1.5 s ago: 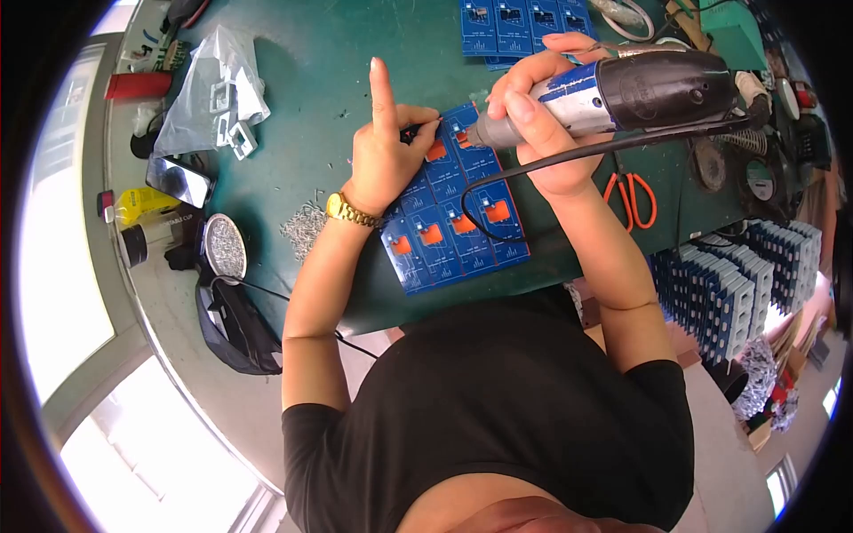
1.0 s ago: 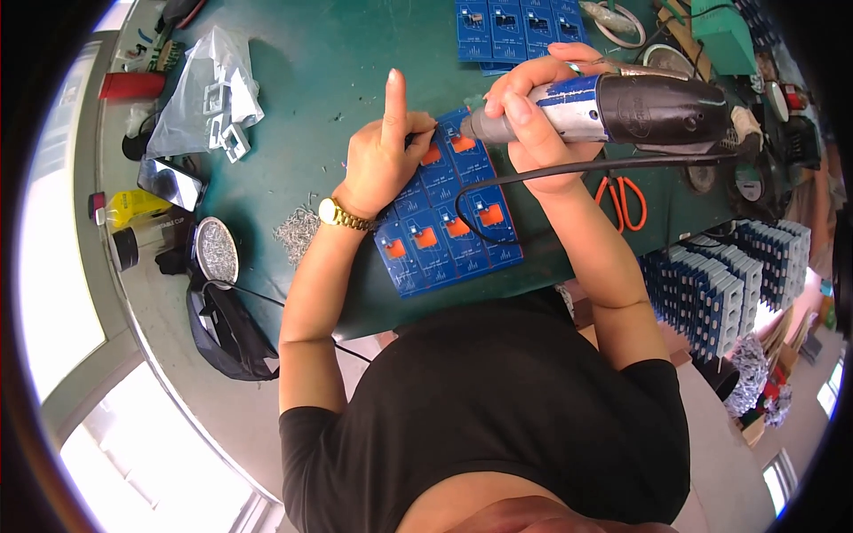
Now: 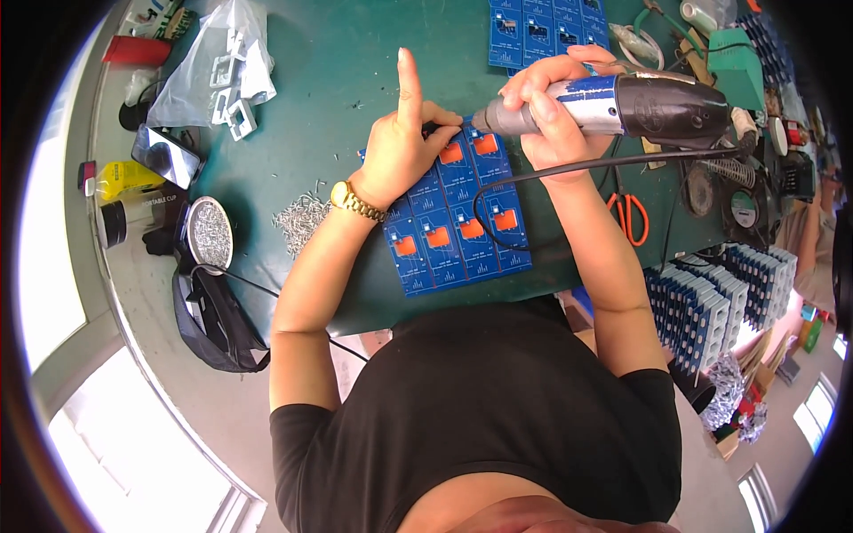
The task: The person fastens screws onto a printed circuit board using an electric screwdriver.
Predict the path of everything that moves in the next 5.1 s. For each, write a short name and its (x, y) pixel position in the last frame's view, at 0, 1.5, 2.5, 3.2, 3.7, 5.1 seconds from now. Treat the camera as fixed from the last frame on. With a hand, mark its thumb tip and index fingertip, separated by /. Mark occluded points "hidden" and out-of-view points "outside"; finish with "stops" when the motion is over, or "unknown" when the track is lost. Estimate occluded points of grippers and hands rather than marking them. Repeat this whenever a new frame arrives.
corded electric screwdriver: (613, 107) (533, 67) (504, 30) (545, 54) (637, 93) (555, 60)
left hand: (452, 129)/(395, 52) (458, 142)/(466, 107) (345, 160)/(339, 155) (438, 123)/(433, 119) (468, 124)/(465, 118) (316, 178)/(313, 156)
right hand: (533, 101)/(576, 46) (451, 92)/(461, 41) (431, 81)/(431, 30) (457, 104)/(461, 29) (553, 78)/(601, 31) (454, 87)/(480, 30)

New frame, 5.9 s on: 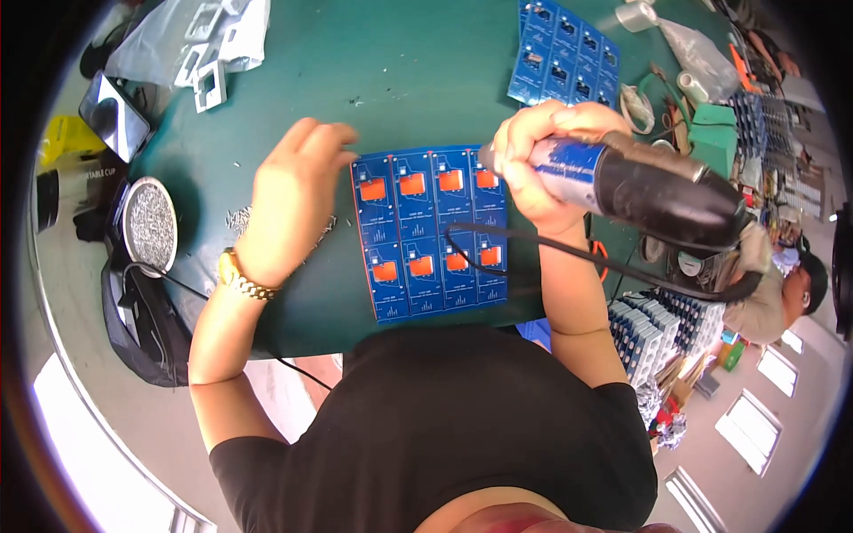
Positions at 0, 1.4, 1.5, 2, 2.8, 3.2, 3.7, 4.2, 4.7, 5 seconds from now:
corded electric screwdriver: (606, 180) (651, 212) (651, 212) (646, 161) (647, 179) (674, 227) (633, 256) (625, 236) (605, 227) (570, 246)
left hand: (344, 156)/(349, 146) (492, 153)/(491, 144) (491, 153)/(491, 144) (334, 149)/(332, 139) (238, 158)/(232, 153) (342, 168)/(337, 160) (433, 198)/(431, 191) (429, 205)/(425, 198) (429, 201)/(424, 192) (418, 206)/(417, 188)
right hand: (495, 161)/(557, 112) (603, 181)/(650, 152) (598, 178)/(648, 152) (554, 141)/(620, 117) (573, 154)/(636, 114) (619, 200)/(676, 162) (552, 242)/(619, 181) (543, 212)/(606, 158) (511, 223)/(586, 153) (469, 233)/(540, 179)

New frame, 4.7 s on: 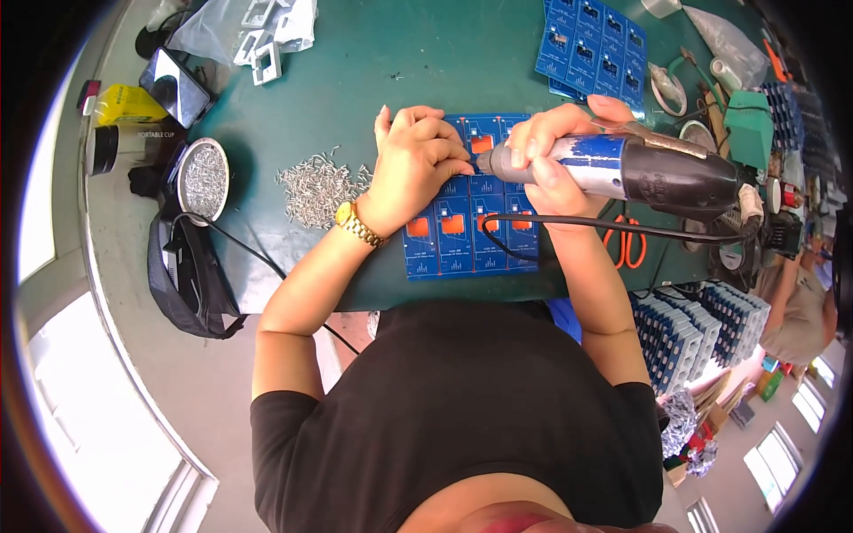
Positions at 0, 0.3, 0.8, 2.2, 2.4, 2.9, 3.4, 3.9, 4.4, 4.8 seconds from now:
corded electric screwdriver: (620, 167) (581, 177) (563, 142) (604, 191) (601, 180) (564, 146) (562, 169) (638, 214) (623, 213) (597, 196)
left hand: (465, 168)/(461, 160) (454, 171)/(453, 154) (351, 147)/(348, 144) unknown
right hand: (528, 164)/(592, 97) (490, 173)/(544, 110) (473, 151)/(514, 92) (545, 200)/(618, 126) (532, 185)/(604, 112) (472, 142)/(515, 79) (475, 173)/(531, 107) (555, 196)/(638, 140) (538, 202)/(608, 139) (508, 178)/(580, 120)

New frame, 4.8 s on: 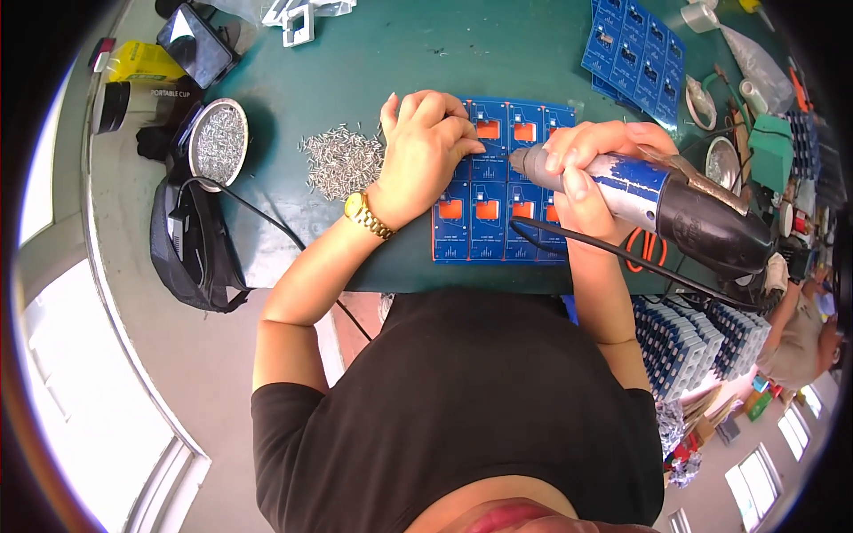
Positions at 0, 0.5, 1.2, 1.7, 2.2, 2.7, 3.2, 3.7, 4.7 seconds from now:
corded electric screwdriver: (649, 197) (636, 201) (630, 190) (617, 182) (585, 137) (638, 138) (702, 204) (697, 203) (702, 226)
left hand: (472, 145)/(467, 138) (479, 147)/(472, 138) (474, 155)/(474, 145) (478, 156)/(474, 147) (386, 133)/(379, 127) (388, 112)/(386, 102) (501, 137)/(501, 132) (496, 157)/(500, 151) (509, 136)/(518, 132)
right hand: (562, 168)/(640, 121) (550, 168)/(628, 127) (550, 169)/(631, 113) (544, 164)/(632, 105) (483, 145)/(538, 75) (552, 124)/(616, 74) (659, 192)/(709, 148) (648, 181)/(700, 147) (647, 184)/(714, 165)

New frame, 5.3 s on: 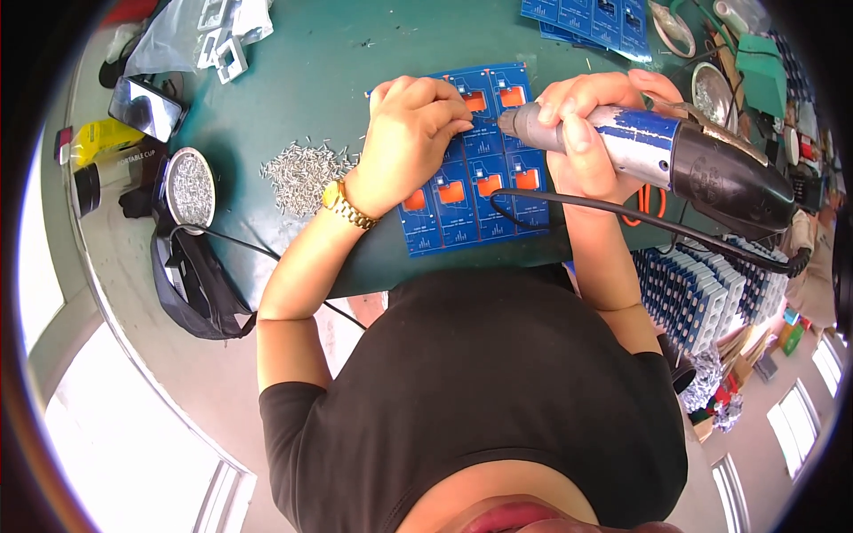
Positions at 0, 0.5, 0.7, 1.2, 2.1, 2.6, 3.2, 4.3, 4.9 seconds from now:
corded electric screwdriver: (656, 149) (647, 145) (644, 152) (628, 160) (584, 119) (691, 167) (695, 158) (664, 168) (631, 113)
left hand: (461, 125)/(464, 116) (459, 129)/(462, 121) (463, 130)/(461, 121) (464, 127)/(463, 117) (383, 150)/(373, 140) (376, 131)/(374, 121) (491, 115)/(488, 107) (483, 124)/(486, 114) (355, 172)/(348, 142)
right hand: (563, 115)/(596, 104) (548, 118)/(602, 81) (549, 126)/(637, 70) (519, 134)/(616, 59) (472, 121)/(533, 44) (615, 137)/(689, 84) (639, 137)/(696, 92) (584, 132)/(671, 93) (521, 118)/(606, 54)

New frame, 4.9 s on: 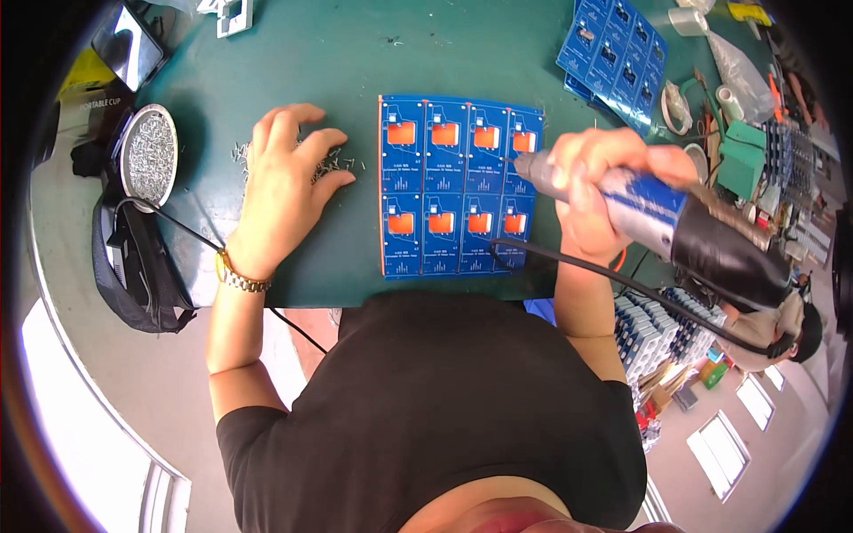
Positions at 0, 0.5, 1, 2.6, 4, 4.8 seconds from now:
corded electric screwdriver: (660, 217) (669, 189) (692, 249) (691, 245) (684, 237) (683, 239)
left hand: (340, 176)/(343, 143) (353, 167)/(357, 156) (360, 164)/(360, 156) (504, 150)/(503, 144) stops
right hand: (557, 184)/(659, 162) (592, 186)/(672, 123) (653, 244)/(722, 203) (665, 220)/(712, 197) (652, 203)/(700, 188) (654, 208)/(702, 194)

